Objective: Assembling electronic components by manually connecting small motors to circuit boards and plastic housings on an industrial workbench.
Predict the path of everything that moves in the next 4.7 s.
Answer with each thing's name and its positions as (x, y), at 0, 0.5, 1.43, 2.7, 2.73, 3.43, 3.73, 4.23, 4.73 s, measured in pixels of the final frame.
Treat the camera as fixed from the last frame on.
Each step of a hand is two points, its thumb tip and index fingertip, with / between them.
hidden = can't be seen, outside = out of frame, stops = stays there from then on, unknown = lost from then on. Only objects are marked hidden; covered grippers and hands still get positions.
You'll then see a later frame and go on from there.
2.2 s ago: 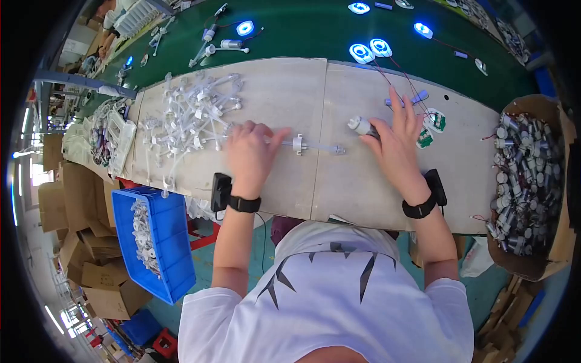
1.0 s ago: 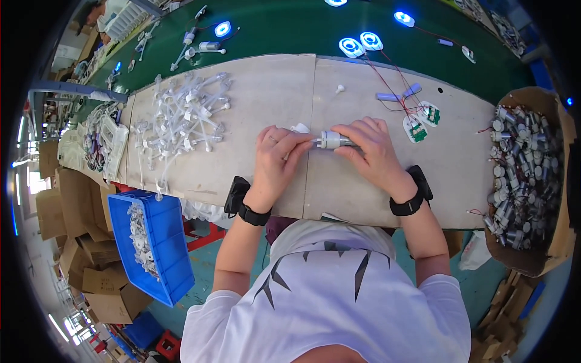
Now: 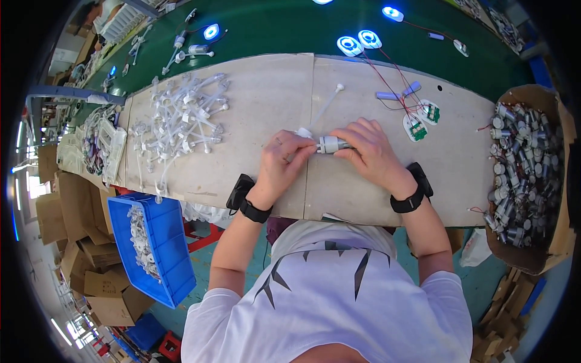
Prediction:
small silver and white pump motor: (333, 144) (330, 151) (359, 147) (340, 133) (340, 134) (341, 116) (337, 118) hidden hidden
clear tube with white fitting: (304, 133) (303, 137) (332, 140) stops
circuit board wired to blue LED and battery: hidden hidden hidden outside outside outside (290, 59) (301, 80) (301, 82)
left hand: (310, 149)/(311, 142) (311, 155)/(310, 150) (301, 169)/(299, 148) outside outside outside (294, 53)/(291, 49) (298, 83)/(305, 73) (303, 87)/(303, 76)
right hand: (338, 154)/(336, 136) (336, 157)/(332, 139) (383, 117)/(385, 115) (335, 108)/(332, 102) (334, 108)/(332, 102) (345, 83)/(342, 82) (333, 80)/(329, 82) (314, 87)/(315, 87) (314, 88)/(316, 88)

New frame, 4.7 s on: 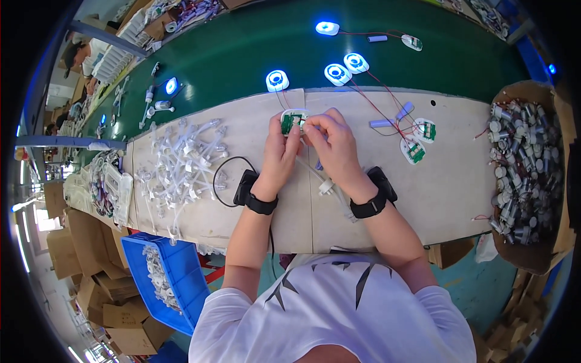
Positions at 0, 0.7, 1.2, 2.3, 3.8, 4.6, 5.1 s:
small silver and white pump motor: hidden hidden hidden hidden (219, 51) (204, 56) (204, 56)
clear tube with white fitting: (326, 186) (326, 186) (326, 186) (326, 186) (240, 81) (206, 68) (206, 68)
circuit board wired to blue LED and battery: (293, 123) (299, 124) (296, 120) (298, 121) (188, 33) (218, 38) (218, 38)
circuit board wired to blue LED and battery: (375, 35) (375, 35) (375, 35) (375, 35) (340, 37) (422, 93) (422, 93)
bunch of small pump motors: hidden hidden hidden hidden (503, 135) (503, 135) (509, 125)
left hand: (296, 128)/(295, 115) (299, 129)/(301, 119) (294, 125)/(300, 120) (298, 125)/(301, 118) (185, 31)/(188, 28) (371, 94)/(380, 78) (502, 144)/(517, 109)
right hand: (307, 128)/(309, 127) (316, 126)/(316, 126) (312, 125)/(313, 127) (313, 124)/(314, 122) (365, 53)/(371, 33) (512, 159)/(531, 156) (512, 135)/(533, 120)

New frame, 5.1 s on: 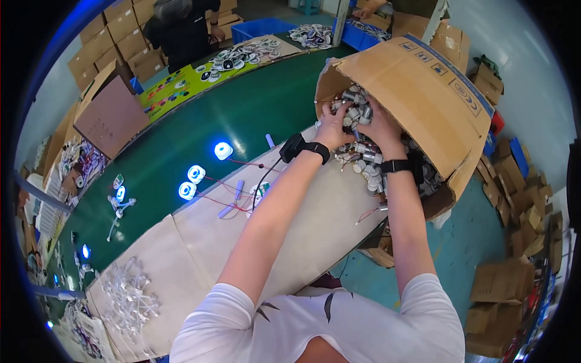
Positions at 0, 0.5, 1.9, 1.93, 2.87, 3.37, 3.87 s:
bunch of small pump motors: (356, 118) (348, 140) (330, 163) stops
small silver and white pump motor: hidden hidden (278, 235) (278, 237) (227, 282) (228, 279) (228, 276)
clear tube with white fitting: hidden hidden hidden hidden (98, 274) (157, 270) (170, 269)
left hand: (353, 141)/(347, 102) (339, 155)/(342, 136) (194, 301)/(189, 293) (185, 304)/(179, 296) (101, 268)/(93, 270) (130, 267)/(127, 267) (171, 292)/(161, 277)
right hand: (356, 126)/(367, 95) (362, 136)/(357, 131) (288, 271)/(285, 270) (286, 272)/(284, 270) (206, 261)/(205, 259) (208, 255)/(208, 254) (209, 256)/(209, 254)

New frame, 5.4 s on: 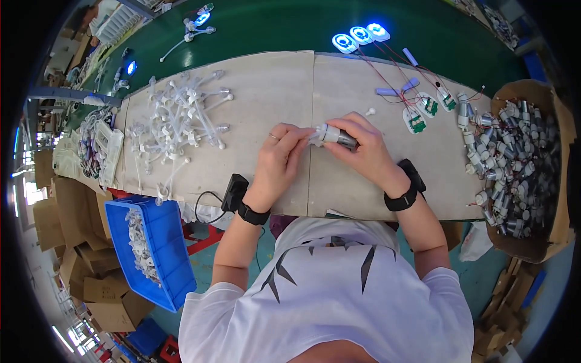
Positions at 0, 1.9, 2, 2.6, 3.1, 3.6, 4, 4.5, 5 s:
circuit board wired to blue LED and battery: (418, 66) (418, 66) (418, 66) (418, 66) (418, 66) (418, 66) (418, 66) (385, 59) (404, 86)
circuit board wired to blue LED and battery: (402, 76) (402, 76) (402, 76) (402, 76) (402, 76) (402, 76) (402, 76) (402, 76) (394, 91)
small silver and white pump motor: (336, 136) (336, 142) (337, 142) (336, 142) (334, 145) (340, 144) (340, 141) (318, 131) (316, 123)
clear tube with white fitting: (316, 139) (317, 147) (316, 148) (316, 148) (316, 151) (313, 144) (320, 139) (298, 122) (296, 112)
left hand: (303, 141)/(311, 131) (309, 144)/(305, 144) unknown
right hand: (331, 145)/(330, 124) (331, 155)/(328, 132) (331, 155)/(328, 132) (331, 156)/(327, 133) (332, 157)/(329, 138) (336, 156)/(333, 138) (334, 152)/(331, 137) (393, 64)/(390, 57) (381, 111)/(390, 105)

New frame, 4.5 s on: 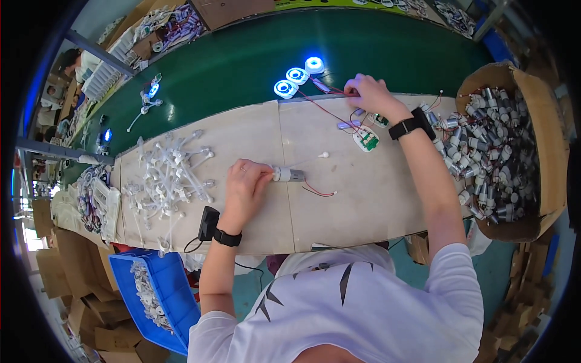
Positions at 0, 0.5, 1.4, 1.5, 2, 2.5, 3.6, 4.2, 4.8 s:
circuit board wired to blue LED and battery: (342, 92) (363, 114) (377, 155) stops
circuit board wired to blue LED and battery: (344, 103) (350, 124) (366, 159) stops
circuit board wired to blue LED and battery: (332, 116) (340, 128) (359, 169) stops
small silver and white pump motor: (290, 175) (287, 168) (237, 135) stops
clear tube with white fitting: (271, 171) (267, 161) (216, 135) stops
small silver and white pump motor: hidden (428, 118) (419, 113) (425, 115) (306, 185) (292, 183) (290, 194) (309, 171) (303, 168)
clear tube with white fitting: hidden hidden hidden hidden (186, 192) (147, 179) (261, 183) (260, 192) (253, 201)
left hand: (270, 175)/(269, 171) (267, 168)/(266, 164) (210, 140)/(209, 129) (201, 159)/(199, 142) (194, 198)/(195, 187) (148, 180)/(145, 175) (250, 198)/(249, 192) (239, 193)/(239, 190) (249, 192)/(240, 185)
right hand: (353, 93)/(349, 86) (348, 142)/(356, 134) (437, 88)/(433, 89) (445, 89)/(439, 86) (300, 156)/(296, 153) (296, 154)/(292, 153) (288, 171)/(285, 170) (304, 152)/(301, 152) (311, 165)/(302, 142)

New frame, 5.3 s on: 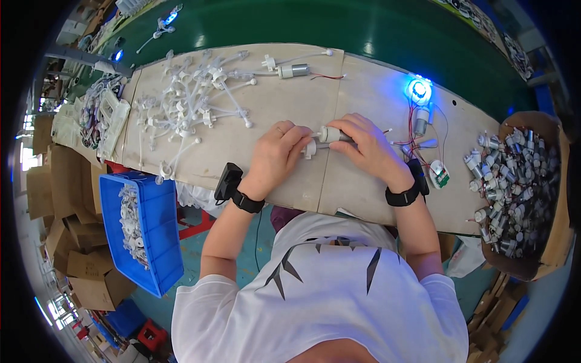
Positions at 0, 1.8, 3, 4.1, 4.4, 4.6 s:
circuit board wired to blue LED and battery: (409, 148) (409, 148) (409, 148) (416, 140) (423, 138) (417, 138)
small silver and white pump motor: (335, 135) (336, 137) (364, 113) hidden hidden hidden
clear tube with white fitting: (310, 148) hidden (342, 113) hidden hidden hidden
right hand: (333, 146)/(333, 128) (335, 148)/(334, 129) (358, 119)/(364, 111) (294, 95)/(295, 92) (293, 107)/(296, 101) (292, 107)/(294, 102)

